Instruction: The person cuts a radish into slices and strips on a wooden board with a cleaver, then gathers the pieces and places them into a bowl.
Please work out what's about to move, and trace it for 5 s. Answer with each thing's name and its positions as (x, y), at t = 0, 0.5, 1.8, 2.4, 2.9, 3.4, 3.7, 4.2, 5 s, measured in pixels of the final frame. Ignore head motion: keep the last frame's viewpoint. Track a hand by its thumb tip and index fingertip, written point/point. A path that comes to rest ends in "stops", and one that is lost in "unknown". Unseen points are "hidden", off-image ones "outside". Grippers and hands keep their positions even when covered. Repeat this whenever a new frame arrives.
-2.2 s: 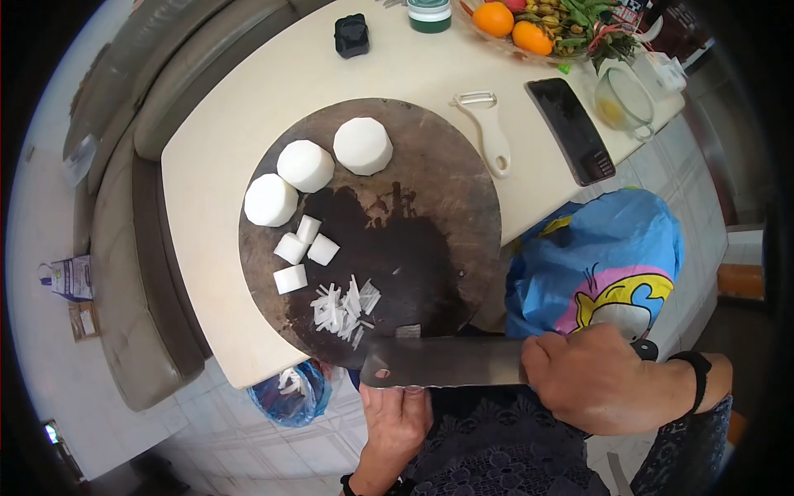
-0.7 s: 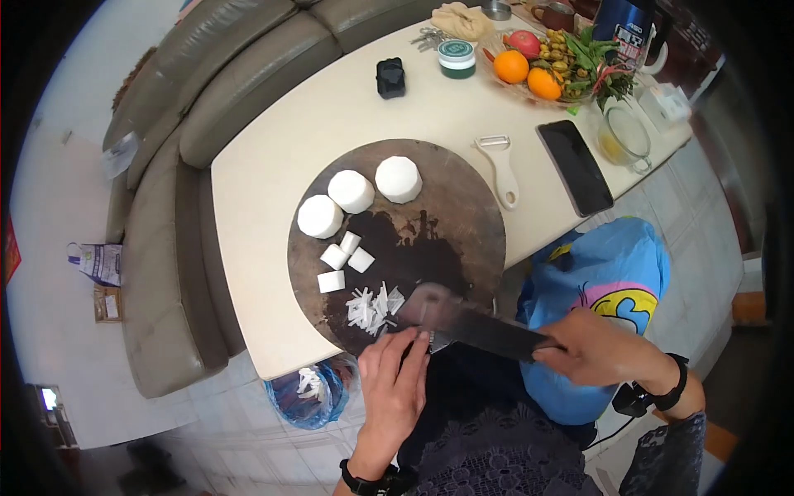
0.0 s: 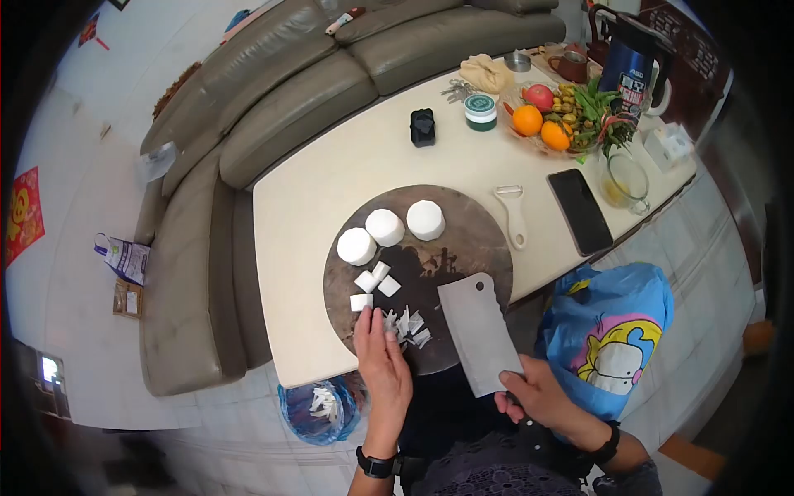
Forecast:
steel cleaver with black handle: (481, 337) (435, 351) (461, 361) (531, 363) (636, 235) (615, 235) (605, 235) stops
pile of thin radish strips: (404, 326) hidden hidden (449, 319) (494, 358) hidden hidden hidden hidden
right hand: (504, 375)/(492, 377) (449, 387)/(443, 389) (503, 434)/(506, 416) (559, 428)/(553, 418) (646, 265)/(634, 267) (623, 263)/(617, 269) (616, 267)/(612, 275) (607, 271)/(599, 273) (611, 275)/(608, 279)

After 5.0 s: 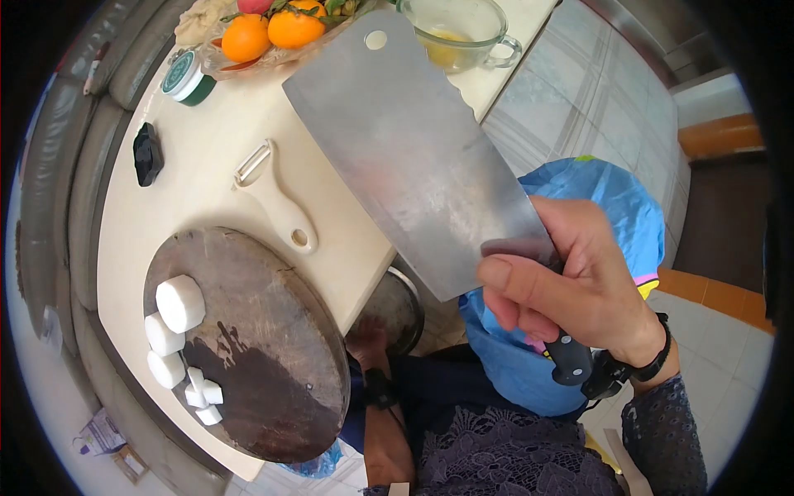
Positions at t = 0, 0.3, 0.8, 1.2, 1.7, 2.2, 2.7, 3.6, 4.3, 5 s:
steel cleaver with black handle: (422, 167) (482, 247) (411, 334) (398, 324) (394, 316) (401, 310) (451, 337) (307, 351) (292, 326) (258, 314)
right hand: (489, 268)/(489, 269) (550, 328)/(541, 337) (447, 348)/(454, 349) (430, 325)/(438, 326) (426, 319)/(427, 319) (411, 326)/(415, 331) (485, 356)/(491, 363) (371, 393)/(378, 388) (333, 372)/(348, 350) (292, 379)/(327, 292)

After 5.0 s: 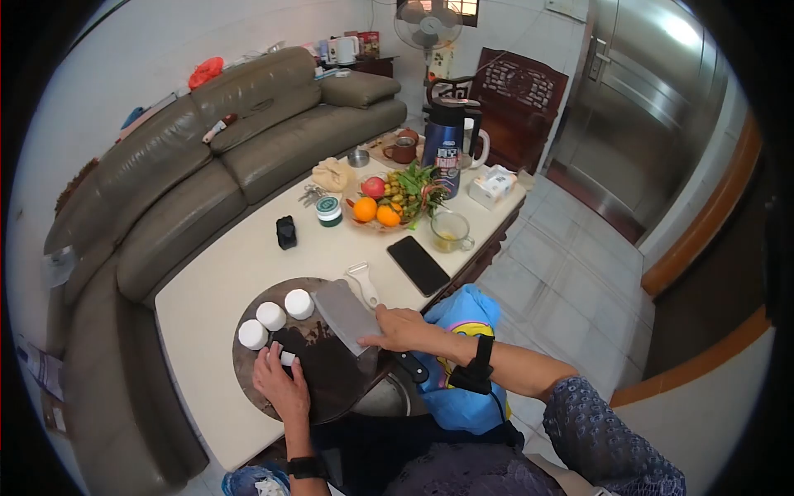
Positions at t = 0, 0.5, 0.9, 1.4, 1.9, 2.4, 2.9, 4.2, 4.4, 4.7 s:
steel cleaver with black handle: (350, 317) (352, 319) (352, 319) (352, 319) (352, 319) (352, 319) (348, 318) (364, 371) (364, 367) (358, 334)
left hand: (294, 363)/(274, 345) (295, 364)/(272, 348) (298, 368)/(273, 350) (299, 370)/(272, 351) (300, 370)/(273, 351) (298, 368)/(274, 353) (293, 365)/(274, 351) (298, 409)/(293, 399) (301, 409)/(295, 399) (309, 390)/(294, 381)
right hand: (359, 342)/(383, 319) (420, 324)/(434, 316) (526, 425)/(529, 420) (529, 420)/(530, 416) (513, 422)/(514, 419) (414, 396)/(415, 393) (377, 368)/(373, 351) (398, 392)/(402, 394) (396, 389)/(397, 391) (384, 367)/(370, 337)

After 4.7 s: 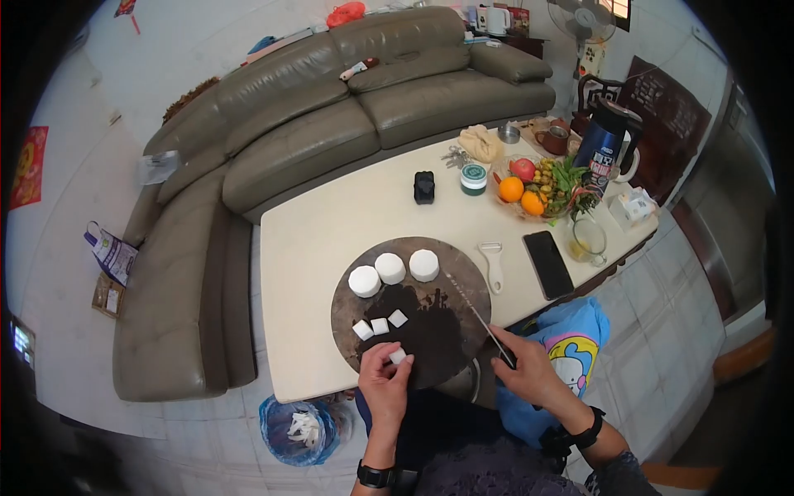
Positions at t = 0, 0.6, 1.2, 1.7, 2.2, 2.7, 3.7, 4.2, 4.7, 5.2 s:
steel cleaver with black handle: (476, 316) (466, 323) (457, 317) (458, 317) (452, 324) (439, 337) (456, 338) (441, 350) (439, 351) (427, 357)
small white radish chunk: (397, 357) (410, 351) (407, 350) (416, 359) (414, 360) (412, 358) (405, 371) (402, 372) (409, 362) (407, 368)
left hand: (407, 357)/(396, 344) (420, 347)/(407, 338) (414, 349)/(405, 341) (420, 364)/(416, 352) (418, 362)/(410, 349) (411, 363)/(406, 354) (399, 374)/(398, 368) (403, 375)/(398, 365) (407, 366)/(405, 358) (408, 373)/(409, 364)
right hand: (494, 361)/(492, 325) (484, 380)/(475, 345) (478, 371)/(465, 334) (482, 377)/(470, 333) (481, 380)/(465, 337) (476, 395)/(459, 351) (494, 360)/(500, 358) (485, 371)/(481, 360) (487, 376)/(485, 367) (487, 387)/(478, 369)

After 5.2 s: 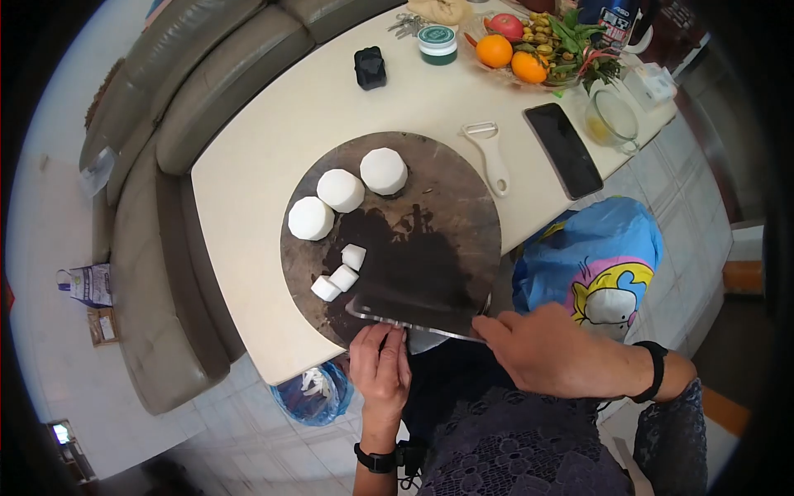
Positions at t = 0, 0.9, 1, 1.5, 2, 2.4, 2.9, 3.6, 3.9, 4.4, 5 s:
steel cleaver with black handle: (419, 319) (428, 347) (429, 347) (423, 343) (389, 332) (389, 326) (422, 346) (395, 336) (375, 326) (414, 327) (417, 347)
left hand: (400, 336)/(397, 328) (405, 355)/(385, 339) (401, 353)/(389, 339) (408, 350)/(395, 337) (401, 348)/(394, 337) (392, 345)/(391, 341) (402, 346)/(395, 335) (400, 347)/(391, 337) (392, 345)/(391, 337) (395, 344)/(393, 338) (402, 349)/(392, 338)
right hand: (512, 356)/(498, 332) (518, 375)/(493, 337) (517, 375)/(492, 337) (512, 369)/(493, 334) (474, 363)/(455, 331) (466, 362)/(457, 336) (516, 384)/(502, 348) (480, 375)/(465, 341) (454, 362)/(450, 341) (508, 370)/(499, 344) (502, 380)/(491, 346)

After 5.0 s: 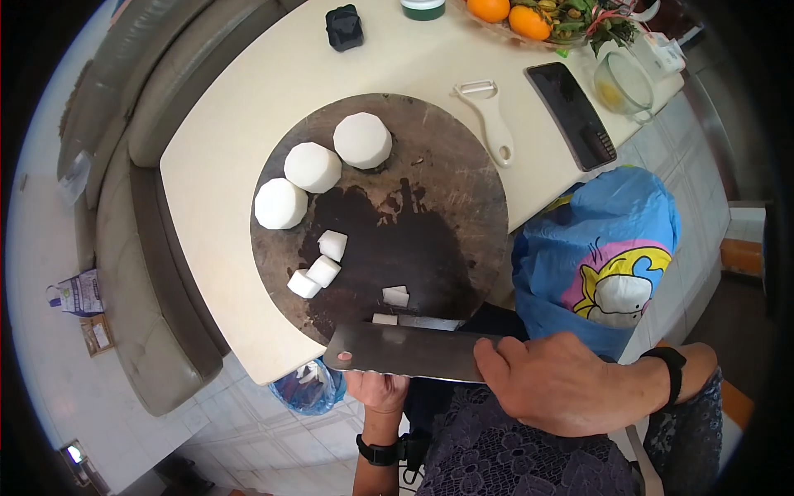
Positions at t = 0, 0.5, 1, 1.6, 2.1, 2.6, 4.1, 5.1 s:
steel cleaver with black handle: (413, 352) (364, 334) (406, 345) (406, 351) (365, 338) (408, 353) (414, 355) (376, 344)
right hand: (512, 387)/(499, 349) (455, 372)/(457, 357) (515, 385)/(508, 362) (510, 382)/(494, 346) (462, 371)/(458, 351) (516, 389)/(508, 365) (519, 387)/(513, 367) (466, 374)/(464, 358)

